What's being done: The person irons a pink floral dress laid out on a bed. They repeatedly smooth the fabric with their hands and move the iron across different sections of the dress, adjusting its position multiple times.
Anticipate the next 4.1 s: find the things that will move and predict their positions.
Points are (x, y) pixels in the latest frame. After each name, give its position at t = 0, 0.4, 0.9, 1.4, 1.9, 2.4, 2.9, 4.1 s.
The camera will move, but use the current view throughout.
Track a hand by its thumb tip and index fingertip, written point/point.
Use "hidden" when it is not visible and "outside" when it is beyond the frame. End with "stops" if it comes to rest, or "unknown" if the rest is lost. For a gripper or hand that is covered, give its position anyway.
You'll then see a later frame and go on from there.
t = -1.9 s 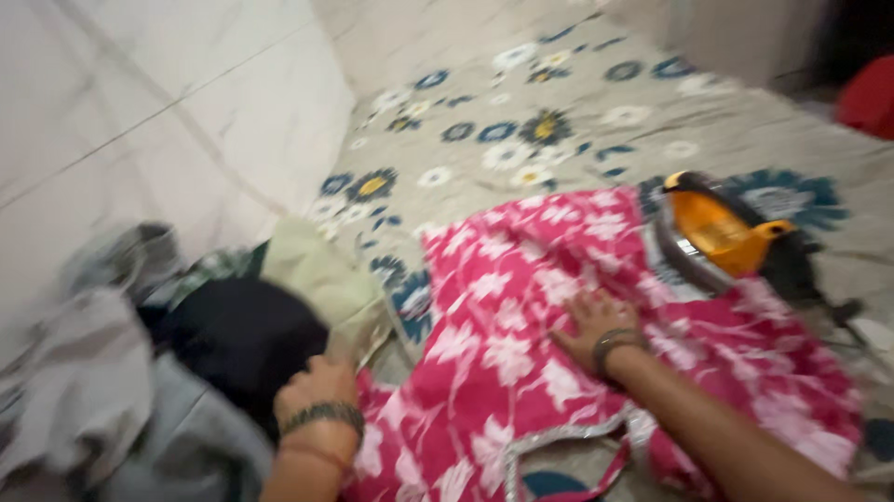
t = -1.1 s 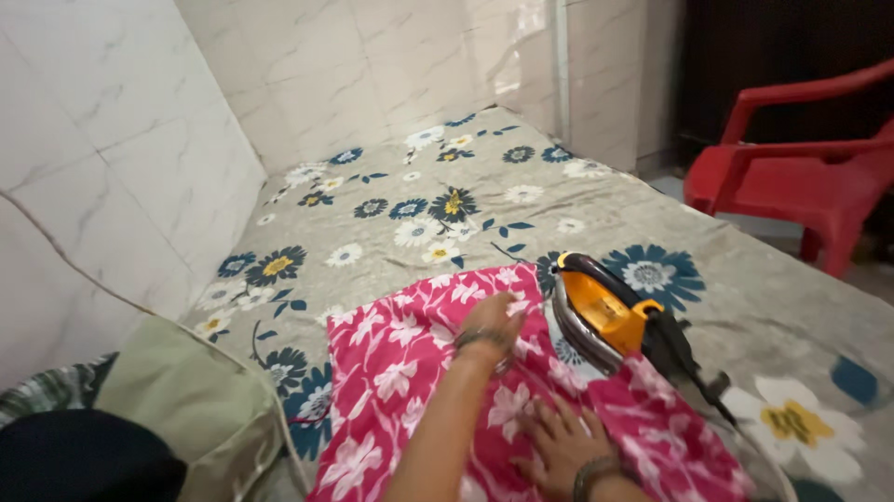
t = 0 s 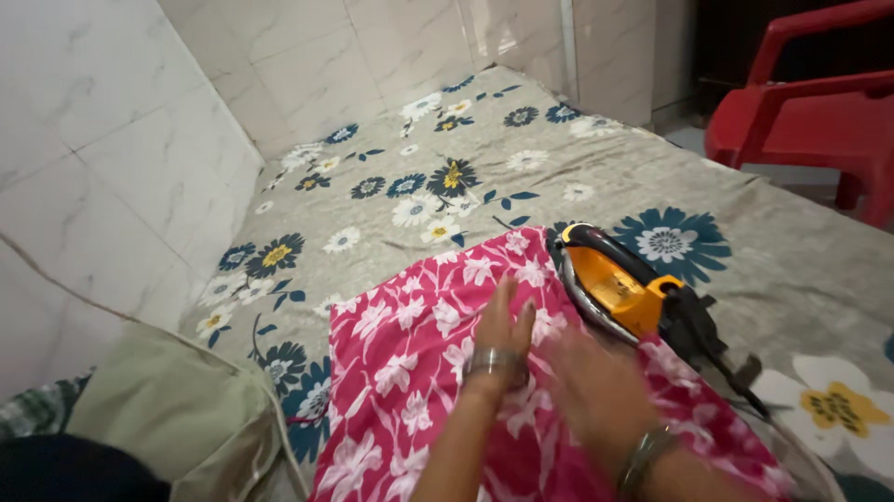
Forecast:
orange and black iron: (624, 290) (624, 285) (778, 312) (856, 191) (621, 390) (551, 361) (558, 369) (586, 447)
left hand: (540, 306)/(520, 282) (661, 434)/(585, 369) (787, 489)/(713, 428) outside outside (476, 454)/(435, 408) (475, 436)/(440, 400) (453, 426)/(414, 401)
right hand: (561, 376)/(556, 334) (616, 285)/(630, 250) (742, 252)/(768, 269) (793, 169)/(825, 195) (585, 326)/(605, 345) (528, 324)/(550, 345) (535, 332)/(558, 358) (544, 398)/(578, 418)

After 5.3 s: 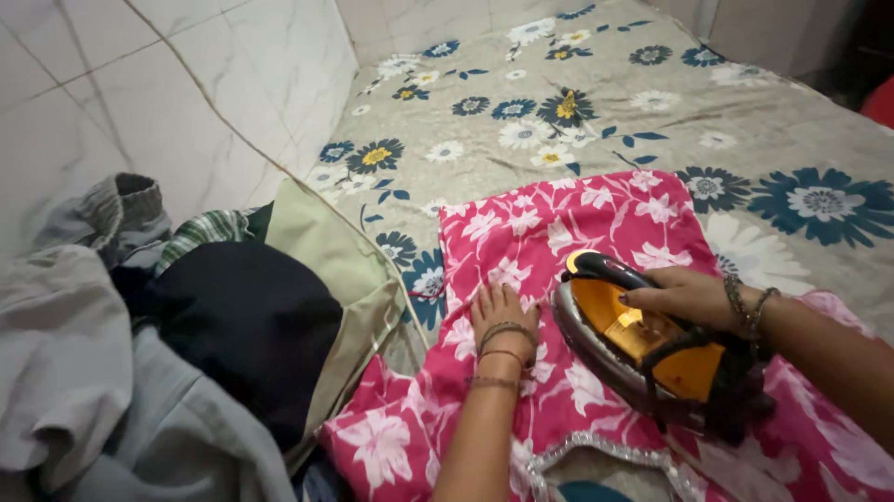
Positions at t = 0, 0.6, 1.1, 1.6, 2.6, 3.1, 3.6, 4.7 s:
orange and black iron: (650, 342) (610, 307) (558, 289) (573, 316) (613, 370) (641, 303) (741, 358) (733, 338)
pink floral dress: (573, 328) (575, 337) (577, 352) (575, 333) stops
left hand: (536, 302)/(502, 279) (463, 266)/(447, 270) (447, 250)/(439, 249) (486, 359)/(448, 331) (504, 319)/(450, 308) (559, 320)/(505, 294) stops
right hand: (624, 296)/(634, 311) (590, 271)/(604, 291) (541, 258)/(550, 267) (551, 282)/(563, 292) (582, 332)/(600, 344) (629, 254)/(646, 284) (716, 300)/(735, 321) (708, 284)/(719, 302)

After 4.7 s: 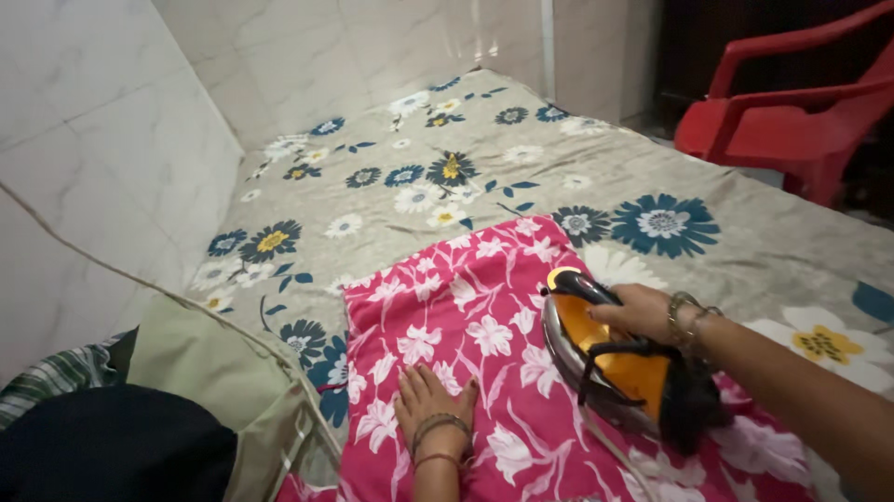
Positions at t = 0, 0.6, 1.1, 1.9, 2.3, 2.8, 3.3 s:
orange and black iron: (622, 356) (539, 270) (618, 377) (544, 357) (529, 378) (418, 356) (561, 380)
left hand: (472, 380)/(414, 364) (468, 375)/(417, 355) (456, 368)/(408, 357) (409, 358)/(367, 370) (399, 349)/(364, 367) (378, 349)/(324, 362) (448, 355)/(401, 355)
right hand: (589, 310)/(604, 324) (525, 237)/(540, 249) (577, 331)/(588, 337) (515, 329)/(531, 336) (507, 348)/(521, 352) (392, 336)/(421, 346) (530, 338)/(554, 345)

